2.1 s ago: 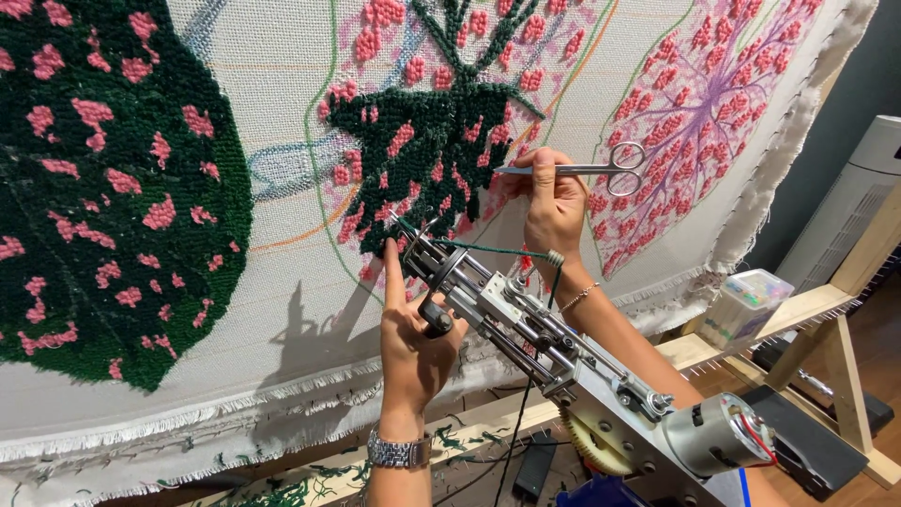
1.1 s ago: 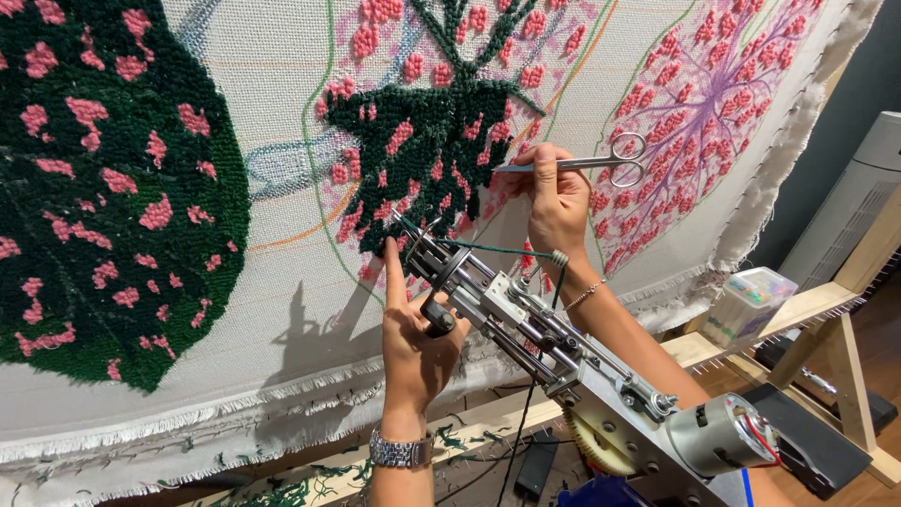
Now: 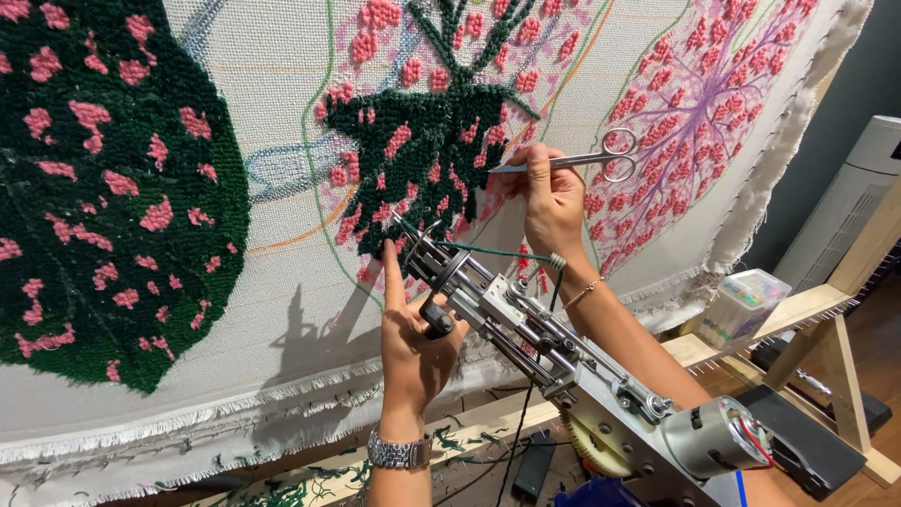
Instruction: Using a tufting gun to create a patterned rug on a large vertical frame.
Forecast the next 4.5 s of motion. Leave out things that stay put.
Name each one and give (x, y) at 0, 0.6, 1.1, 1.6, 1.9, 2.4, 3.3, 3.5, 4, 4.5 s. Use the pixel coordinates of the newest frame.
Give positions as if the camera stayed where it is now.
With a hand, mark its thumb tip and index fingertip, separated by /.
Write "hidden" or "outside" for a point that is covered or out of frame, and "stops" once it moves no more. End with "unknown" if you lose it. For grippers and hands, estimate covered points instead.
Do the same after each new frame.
small metal scissors: (580, 159) (586, 168) (577, 163) (579, 147) (513, 168) (560, 170) (578, 181) (579, 180) (542, 188) (577, 176)
left hand: (461, 320)/(382, 243) (464, 323)/(382, 245) (464, 322)/(383, 245) (461, 322)/(383, 247) (457, 312)/(381, 248) (439, 315)/(380, 249) (461, 326)/(383, 246) stops
right hand: (538, 151)/(516, 160) (540, 157)/(517, 168) (532, 152)/(511, 163) (549, 165)/(531, 180) (486, 181)/(491, 173) (513, 173)/(511, 188) (542, 171)/(521, 182) (539, 170)/(517, 181) (503, 175)/(495, 174) (539, 167)/(517, 175)

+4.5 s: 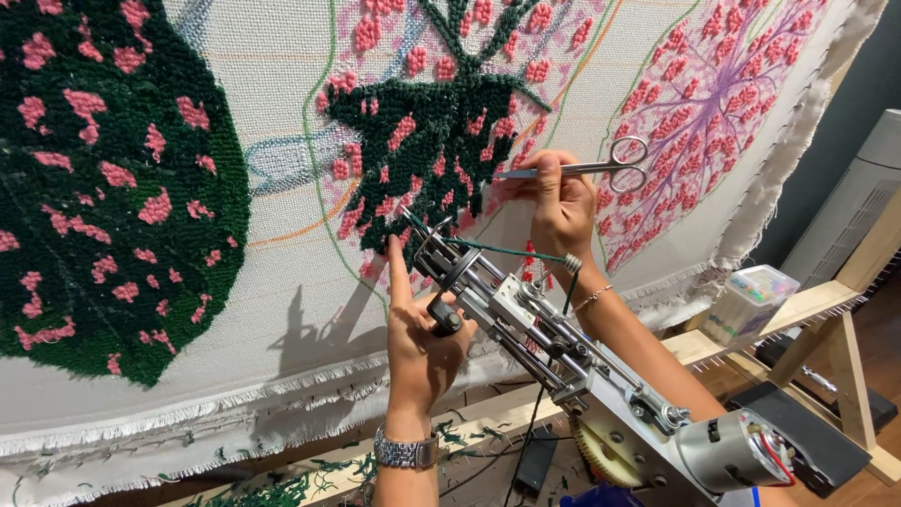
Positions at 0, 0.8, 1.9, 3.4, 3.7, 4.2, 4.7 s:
silver and blue tufting gun: (605, 394) (598, 385) (564, 345) (558, 332) (560, 333) (548, 313) (569, 317)
small metal scissors: (588, 168) (609, 254) (540, 135) (602, 128) (561, 136) (537, 304) (524, 392)
left hand: (470, 322)/(388, 238) (473, 323)/(390, 244) (419, 317)/(382, 293) (404, 313)/(363, 277) (408, 313)/(357, 274) (401, 303)/(369, 278) (380, 308)/(393, 322)
right hand: (550, 159)/(526, 167) (592, 264)/(578, 278) (504, 146)/(509, 158) (547, 137)/(535, 152) (524, 149)/(514, 152) (588, 306)/(580, 294) (541, 394)/(537, 383)

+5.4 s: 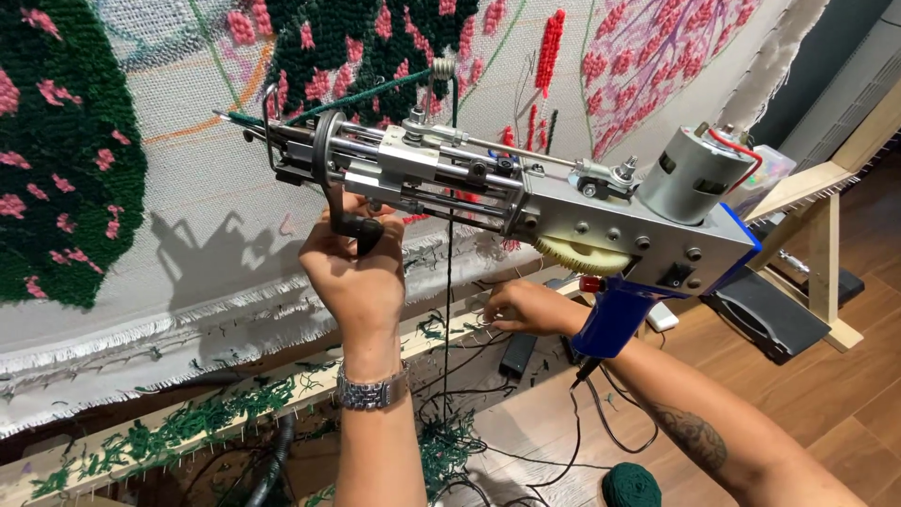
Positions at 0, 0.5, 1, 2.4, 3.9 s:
silver and blue tufting gun: (552, 207) (555, 208) (551, 208) (597, 190) (651, 171)
small metal scissors: (481, 325) (471, 329) hidden (611, 292) (611, 292)
left hand: (351, 214)/(362, 211) (337, 215)/(355, 216) (323, 214)/(342, 212) (473, 247)/(484, 223) (529, 232)/(535, 242)
right hand: (496, 330)/(490, 319) (486, 329)/(482, 320) (465, 355)/(467, 351) (711, 229)/(639, 223) (772, 231)/(689, 243)

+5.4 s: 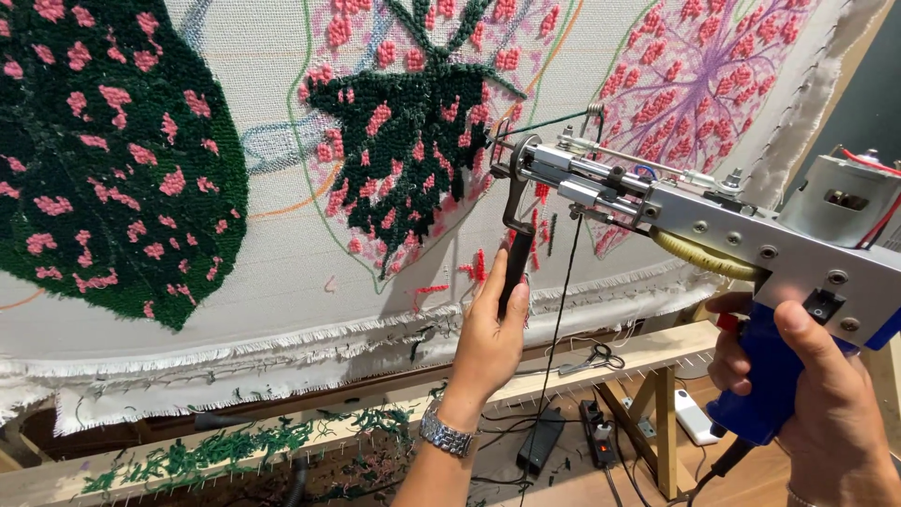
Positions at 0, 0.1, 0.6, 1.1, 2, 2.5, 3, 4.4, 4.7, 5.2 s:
silver and blue tufting gun: (690, 221) (687, 221) (670, 214) (634, 211) (626, 201) (629, 187) (640, 168) (782, 196) (782, 204) (799, 210)
left hand: (525, 286)/(505, 247) (524, 287)/(504, 247) (515, 278)/(496, 237) (504, 232)/(504, 228) (495, 217)/(500, 209) (496, 209)/(499, 197) (499, 196)/(504, 188) (645, 236)/(673, 216) (664, 251)/(674, 246) (655, 259)/(663, 258)
right hand: (795, 306)/(731, 303) (789, 305)/(731, 305) (756, 303)/(734, 295) (657, 292)/(649, 282) (643, 281)/(631, 271) (652, 271)/(648, 275) (667, 257)/(660, 254) (874, 312)/(793, 301) (887, 324)/(803, 310) outside/(820, 312)

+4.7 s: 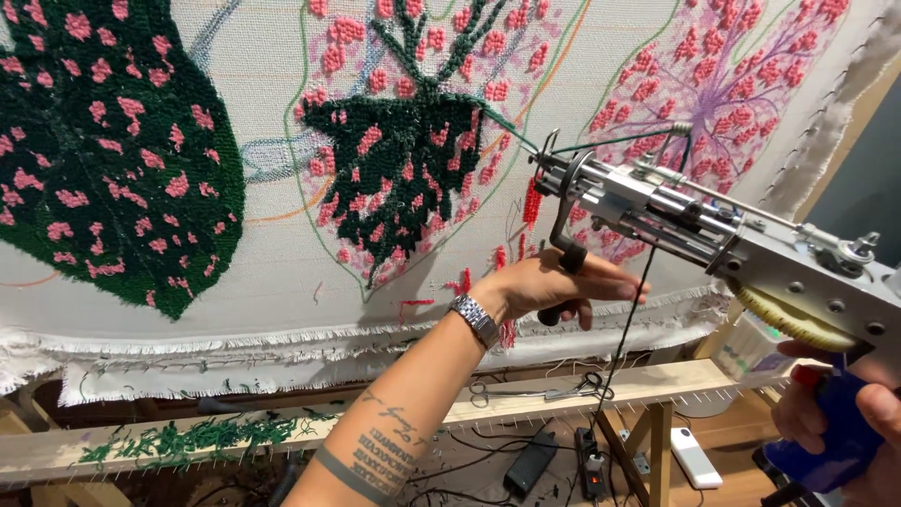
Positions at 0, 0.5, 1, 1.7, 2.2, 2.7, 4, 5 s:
silver and blue tufting gun: (760, 253) (774, 263) (740, 266) (721, 279) (706, 281) (702, 211) (635, 168) (694, 172)
left hand: (622, 293)/(640, 288) (616, 301)/(628, 300) (599, 313)/(610, 318) (595, 309)/(611, 303) (584, 308)/(599, 303) (564, 256)/(590, 252) (547, 181)/(557, 183) (563, 214)/(593, 203)
right hand: (873, 390)/(792, 364) (892, 391)/(805, 369) (852, 383)/(776, 364) (824, 388)/(747, 367) (809, 383)/(729, 363) (813, 326)/(732, 312) (649, 252)/(639, 253) (776, 285)/(724, 271)

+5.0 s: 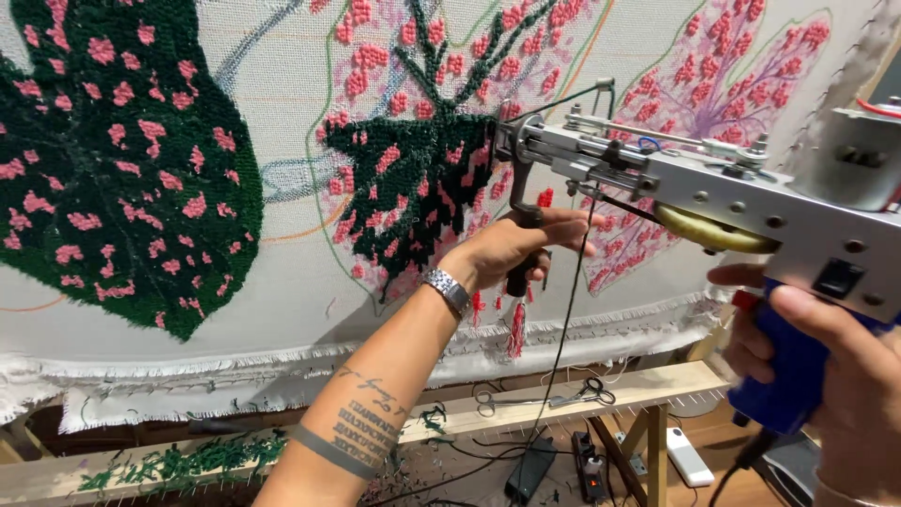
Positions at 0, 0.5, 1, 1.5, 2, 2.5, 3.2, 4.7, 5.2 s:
silver and blue tufting gun: (697, 190) (741, 198) (750, 197) (708, 199) (688, 187) (642, 197) (671, 203) (772, 240) (797, 243)
left hand: (570, 231)/(596, 219) (605, 254)/(610, 261) (603, 259)/(606, 269) (582, 255)/(583, 262) (570, 237)/(577, 241) (546, 214)/(541, 216) (554, 224)/(566, 204) (522, 143)/(504, 134) (537, 115)/(517, 106)
right hand: (782, 298)/(727, 284) (860, 323)/(766, 297) (877, 321)/(774, 303) (810, 301)/(735, 298) (762, 277)/(710, 283) (658, 279)/(642, 282) (707, 296)/(668, 282) (851, 368)/(766, 333) (870, 375)/(783, 337)

